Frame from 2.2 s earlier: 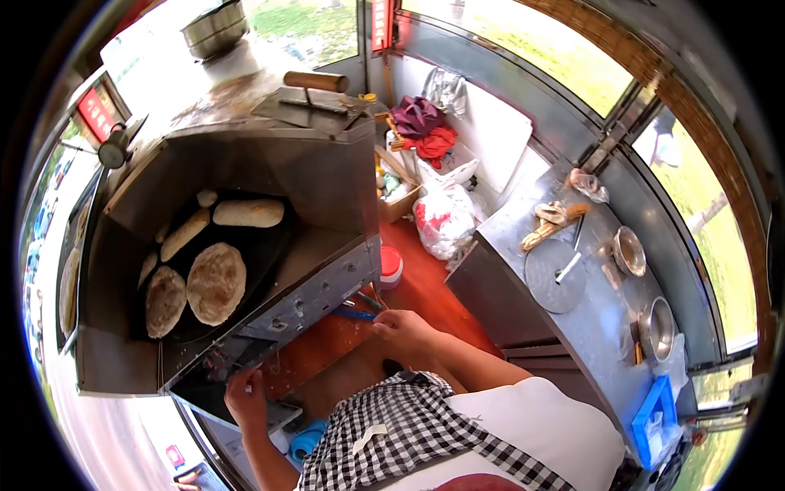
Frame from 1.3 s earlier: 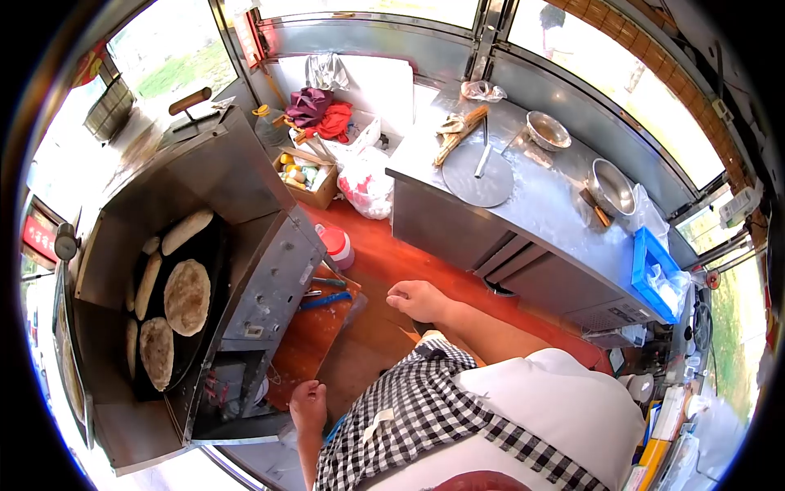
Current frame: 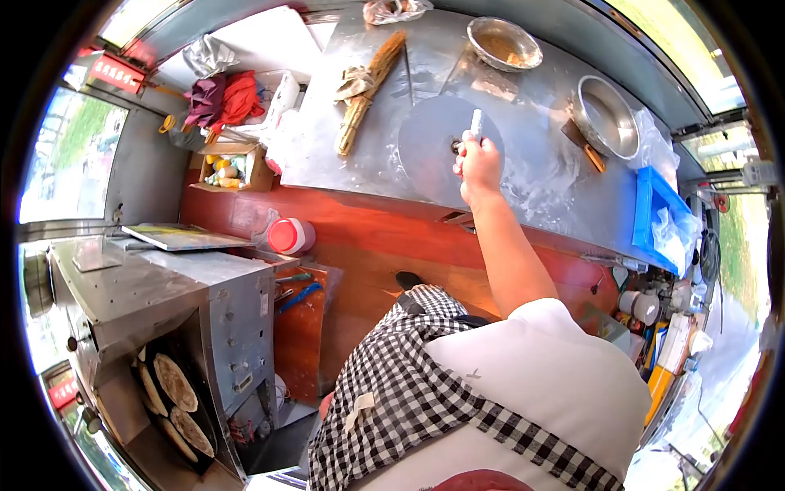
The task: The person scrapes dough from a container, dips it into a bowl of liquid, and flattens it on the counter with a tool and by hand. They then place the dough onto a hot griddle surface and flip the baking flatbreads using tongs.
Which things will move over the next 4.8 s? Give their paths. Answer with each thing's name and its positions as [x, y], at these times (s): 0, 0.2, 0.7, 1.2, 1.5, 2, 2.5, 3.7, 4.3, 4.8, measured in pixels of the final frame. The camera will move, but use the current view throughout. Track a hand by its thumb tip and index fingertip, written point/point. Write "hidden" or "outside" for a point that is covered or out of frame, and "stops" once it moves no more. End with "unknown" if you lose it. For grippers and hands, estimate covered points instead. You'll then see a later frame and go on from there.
round metal press with white handle: [450, 150] [515, 166] [587, 211] [601, 225] hidden hidden hidden hidden hidden hidden
metal tongs: [428, 76] [428, 76] [428, 76] [428, 76] [408, 84] [412, 72] [327, 123] [165, 461] [224, 455] [225, 465]
left hand: [337, 389]/[338, 388] [327, 378]/[328, 378] [316, 359]/[314, 357] [334, 392]/[336, 392] [355, 414]/[358, 414] [390, 429]/[384, 429] [339, 427]/[343, 428] [366, 453]/[370, 450] [373, 451]/[376, 448] [355, 470]/[358, 468]
right hand: [466, 132]/[465, 141] [528, 147]/[526, 155] [602, 195]/[597, 200] [470, 115]/[493, 100] [397, 110]/[425, 94] [417, 98]/[431, 100] [350, 230]/[360, 222] [213, 480]/[193, 456] [242, 455]/[244, 449] [243, 465]/[242, 461]

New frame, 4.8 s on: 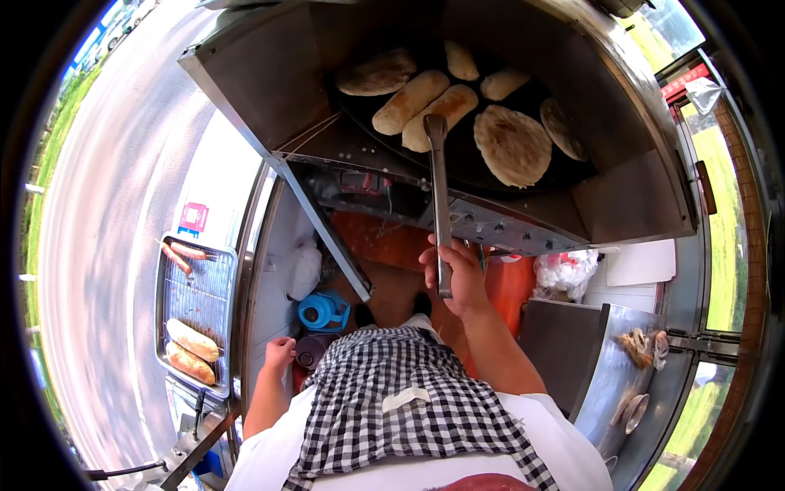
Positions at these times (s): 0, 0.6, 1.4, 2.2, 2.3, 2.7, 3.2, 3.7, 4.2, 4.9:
metal tongs: [439, 206] [451, 216] [482, 225] [473, 248] [474, 249] [478, 213] [510, 194] [489, 211] [490, 224] [529, 226]
long rolled flatbread: [440, 117] [456, 129] [482, 137] [510, 147] stops
long rolled flatbread: [410, 102] [410, 102] [410, 102] [410, 102] [410, 102] [468, 128] [501, 124] [488, 138] [534, 148] [534, 148]
left hand: [294, 341]/[293, 342] [291, 336]/[288, 336] [294, 345]/[294, 346] [299, 343]/[297, 344] [302, 341]/[301, 341] [311, 332]/[309, 332] [312, 343]/[311, 344] [310, 342]/[309, 342] [313, 335]/[312, 335] [319, 333]/[318, 335]
right hand: [443, 248]/[432, 239] [447, 254]/[437, 242] [504, 265]/[481, 249] [476, 298]/[461, 285] [477, 300]/[463, 288] [478, 257]/[465, 247] [525, 235]/[505, 222] [498, 245]/[475, 237] [484, 258]/[471, 249] [527, 281]/[506, 267]

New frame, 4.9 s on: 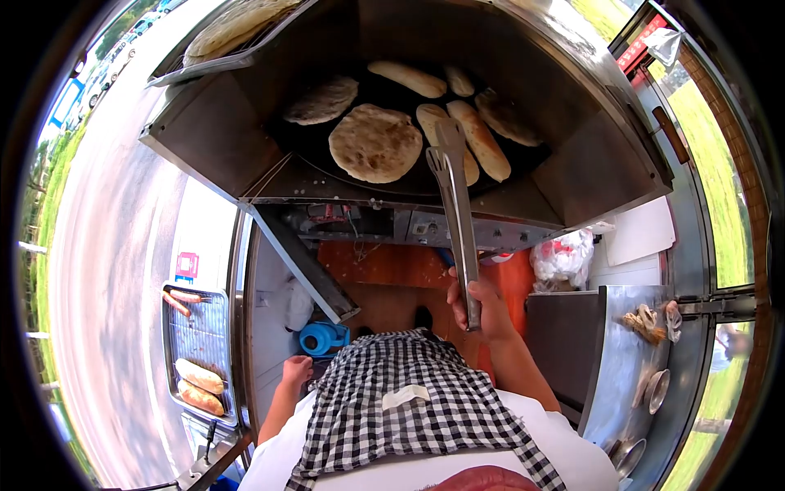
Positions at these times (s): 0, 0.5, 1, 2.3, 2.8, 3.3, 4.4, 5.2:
metal tongs: [459, 225] [469, 230] [455, 213] [419, 270] [480, 242] [482, 256] [489, 259] [505, 241]
round browned flatbread: [375, 144] [375, 144] [386, 144] [408, 163] [415, 159] [428, 162] [475, 158] [480, 147]
left hand: [311, 358]/[310, 359] [315, 359]/[315, 360] [317, 367]/[317, 367] [298, 369]/[299, 371] [304, 363]/[304, 363] [311, 363]/[310, 365] stops
right hand: [473, 280]/[454, 270] [489, 276]/[475, 274] [475, 241]/[462, 247] [448, 312]/[434, 314] [495, 270]/[482, 273] [499, 288]/[484, 291] [494, 290]/[478, 289] [501, 294]/[486, 280]

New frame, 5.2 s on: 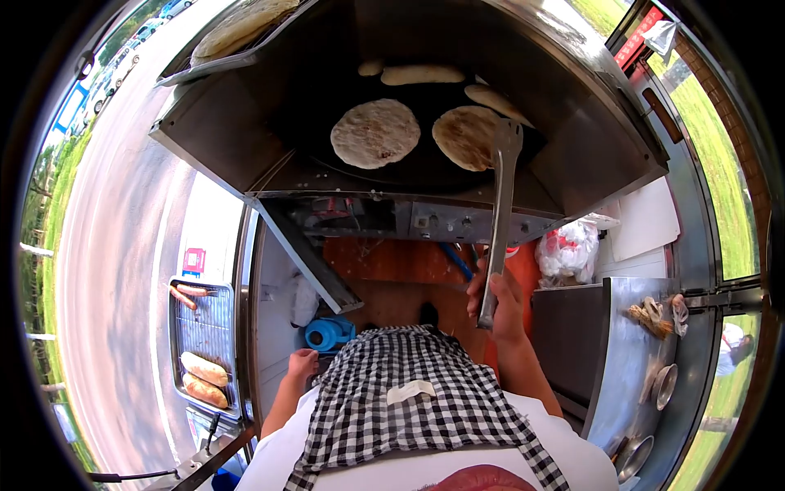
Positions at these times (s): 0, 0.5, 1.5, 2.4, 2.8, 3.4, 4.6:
metal tongs: [499, 223] [503, 199] [443, 185] [403, 205] [428, 204] [484, 206] [433, 215]
left hand: [318, 351]/[317, 353] [323, 362]/[322, 364] [348, 390]/[349, 394] [324, 379]/[326, 383] [317, 367]/[318, 367] [319, 362]/[319, 363] [323, 364]/[324, 367]
right hand: [496, 276]/[483, 263] [504, 255]/[476, 232] [487, 212]/[440, 212] [426, 259]/[405, 245] [443, 257]/[430, 248] [487, 240]/[478, 240] [446, 248]/[437, 257]

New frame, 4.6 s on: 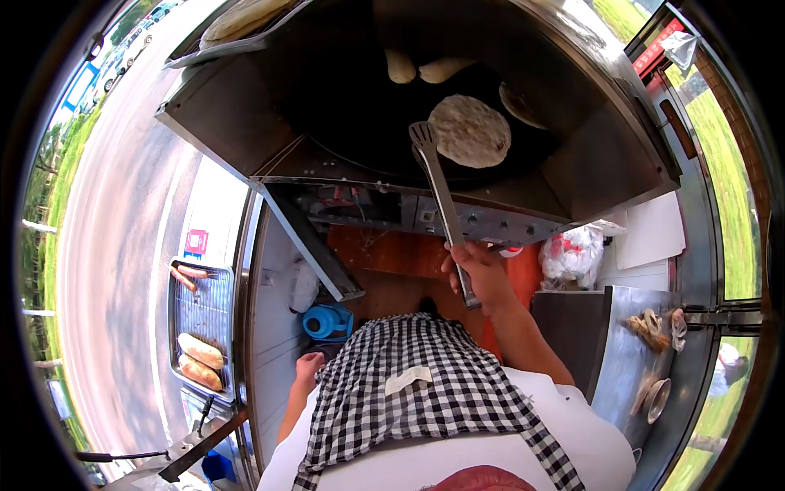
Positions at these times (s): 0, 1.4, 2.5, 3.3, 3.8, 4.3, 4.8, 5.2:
metal tongs: [445, 212] [445, 187] [477, 190] [458, 183] [447, 186] [438, 202] [449, 206] [431, 203]
right hand: [456, 246]/[446, 254] [442, 211]/[431, 216] [472, 213]/[461, 216] [459, 208]/[450, 211] [451, 211]/[443, 216] [444, 229]/[438, 237] [456, 238]/[449, 243] [439, 235]/[433, 240]

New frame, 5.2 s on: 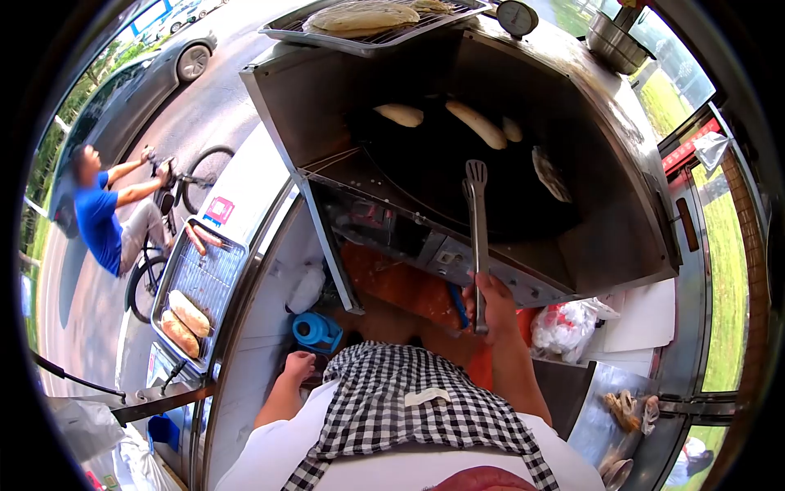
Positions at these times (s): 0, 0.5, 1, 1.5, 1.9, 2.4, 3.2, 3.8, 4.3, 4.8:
metal tongs: [478, 245] [464, 225] [455, 214] [446, 188] [452, 192] [502, 244] [470, 256] [507, 262] [516, 263] [486, 262]
long rolled flatbread: [399, 114] [399, 114] [399, 114] [394, 122] [401, 126] [470, 156] [471, 167] [475, 169] [474, 172] [454, 176]
right hand: [479, 275]/[470, 278] [469, 244]/[459, 251] [459, 227]/[450, 237] [450, 202]/[444, 214] [454, 204]/[448, 212] [502, 263]/[492, 264] [482, 288]/[469, 291] [513, 285]/[501, 286] [521, 289]/[509, 289] [497, 289]/[484, 292]

